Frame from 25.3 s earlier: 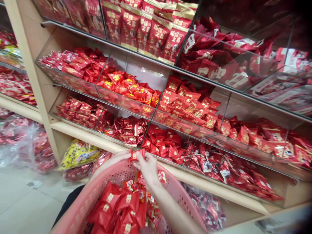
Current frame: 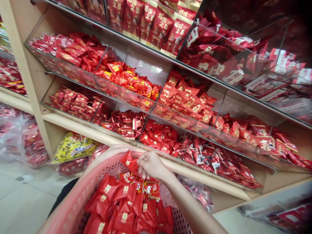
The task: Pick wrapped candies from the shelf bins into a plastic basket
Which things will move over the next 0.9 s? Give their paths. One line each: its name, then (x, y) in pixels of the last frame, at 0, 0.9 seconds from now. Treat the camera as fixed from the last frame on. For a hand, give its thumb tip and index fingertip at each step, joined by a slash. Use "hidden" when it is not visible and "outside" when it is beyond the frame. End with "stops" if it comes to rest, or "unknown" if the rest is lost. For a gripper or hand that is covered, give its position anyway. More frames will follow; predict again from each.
right hand: (139, 162)/(140, 168) (141, 157)/(143, 159)

